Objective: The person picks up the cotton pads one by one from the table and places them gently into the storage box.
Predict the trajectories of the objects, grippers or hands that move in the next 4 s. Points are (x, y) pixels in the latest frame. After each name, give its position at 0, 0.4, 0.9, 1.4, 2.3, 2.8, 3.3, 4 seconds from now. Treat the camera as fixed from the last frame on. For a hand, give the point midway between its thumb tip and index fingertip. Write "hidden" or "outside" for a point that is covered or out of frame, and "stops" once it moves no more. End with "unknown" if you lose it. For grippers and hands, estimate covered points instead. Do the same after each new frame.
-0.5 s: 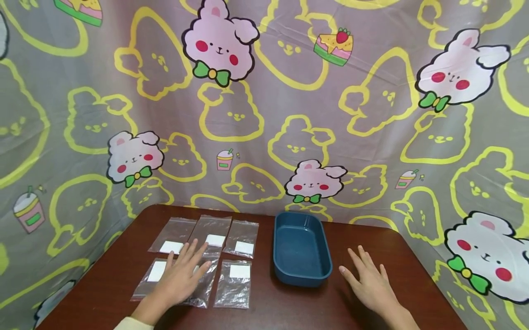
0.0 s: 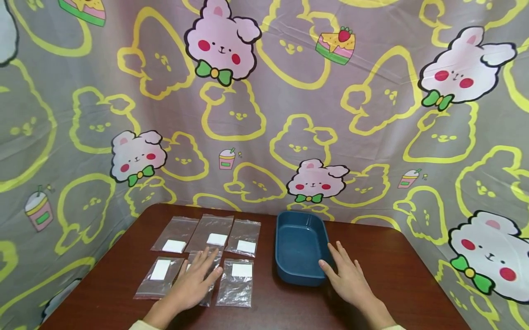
clear zip bag with white cotton pad: (207, 275) (207, 275) (204, 275) (203, 274) (200, 267) (205, 260) (222, 254) (255, 245)
left hand: (218, 260) (218, 268) (212, 274) (209, 274) (203, 262) (206, 257) (222, 250) (258, 242)
right hand: (324, 252) (314, 251) stops

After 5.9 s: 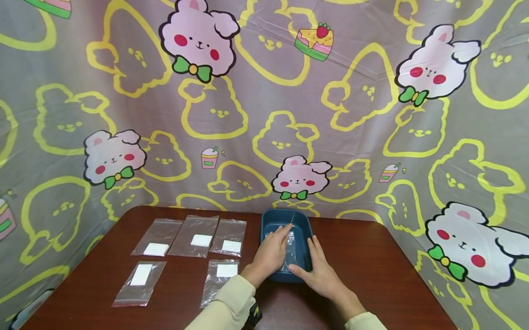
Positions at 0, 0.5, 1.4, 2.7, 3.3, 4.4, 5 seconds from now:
clear zip bag with white cotton pad: (218, 280) (218, 280) (218, 280) (218, 280) (230, 280) (232, 279) (231, 275)
left hand: (291, 231) (279, 233) (252, 243) (236, 277) (231, 276) (229, 275) (226, 267)

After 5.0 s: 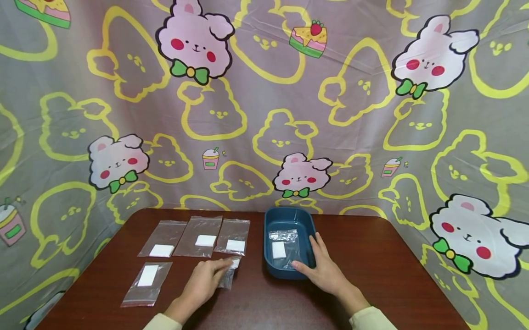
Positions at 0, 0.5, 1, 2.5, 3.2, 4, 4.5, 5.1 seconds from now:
clear zip bag with white cotton pad: (228, 271) (227, 265) (231, 258) (255, 248) (277, 244) (290, 241) (291, 250) (288, 251)
left hand: (230, 266) (229, 259) (233, 253) (257, 243) (278, 238) (292, 232) (291, 232) (278, 240)

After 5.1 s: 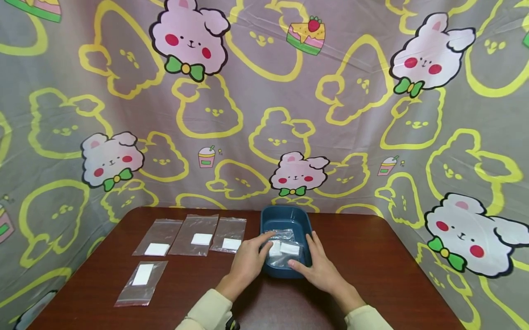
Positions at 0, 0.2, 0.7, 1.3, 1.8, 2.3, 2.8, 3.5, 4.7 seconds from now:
clear zip bag with white cotton pad: (141, 283) (141, 283) (141, 283) (141, 283) (148, 281) (155, 279) (154, 280) (149, 279) (148, 273)
left hand: (274, 239) (266, 242) (238, 246) (185, 252) (164, 257) (158, 271) (156, 273) (152, 272) (147, 263)

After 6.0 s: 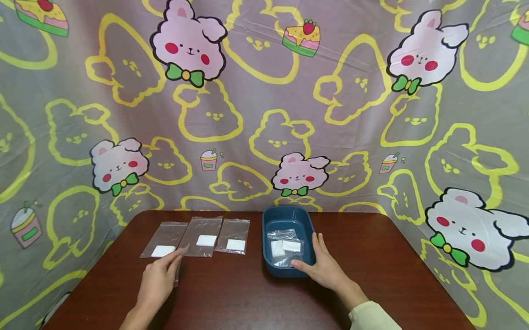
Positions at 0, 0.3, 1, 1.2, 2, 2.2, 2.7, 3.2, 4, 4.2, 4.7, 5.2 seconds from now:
clear zip bag with white cotton pad: (176, 265) (186, 261) (210, 253) (219, 251) (260, 241) (270, 239) (284, 237) (288, 244) (284, 251) stops
left hand: (181, 254) (190, 250) (216, 243) (225, 240) (265, 232) (275, 230) (288, 227) (293, 230) (281, 233) (271, 232) (243, 237) (215, 242)

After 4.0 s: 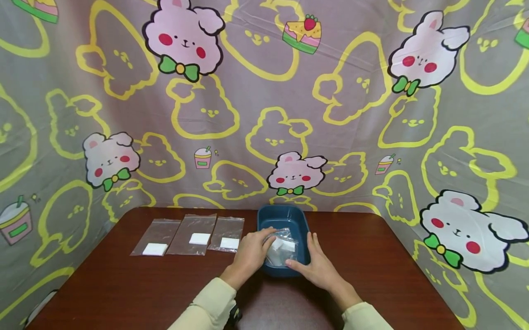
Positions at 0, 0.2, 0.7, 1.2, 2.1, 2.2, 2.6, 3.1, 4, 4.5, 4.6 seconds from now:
left hand: (276, 234) (266, 233) (238, 237) (209, 241) (164, 237) (162, 238) (163, 243) (160, 247) stops

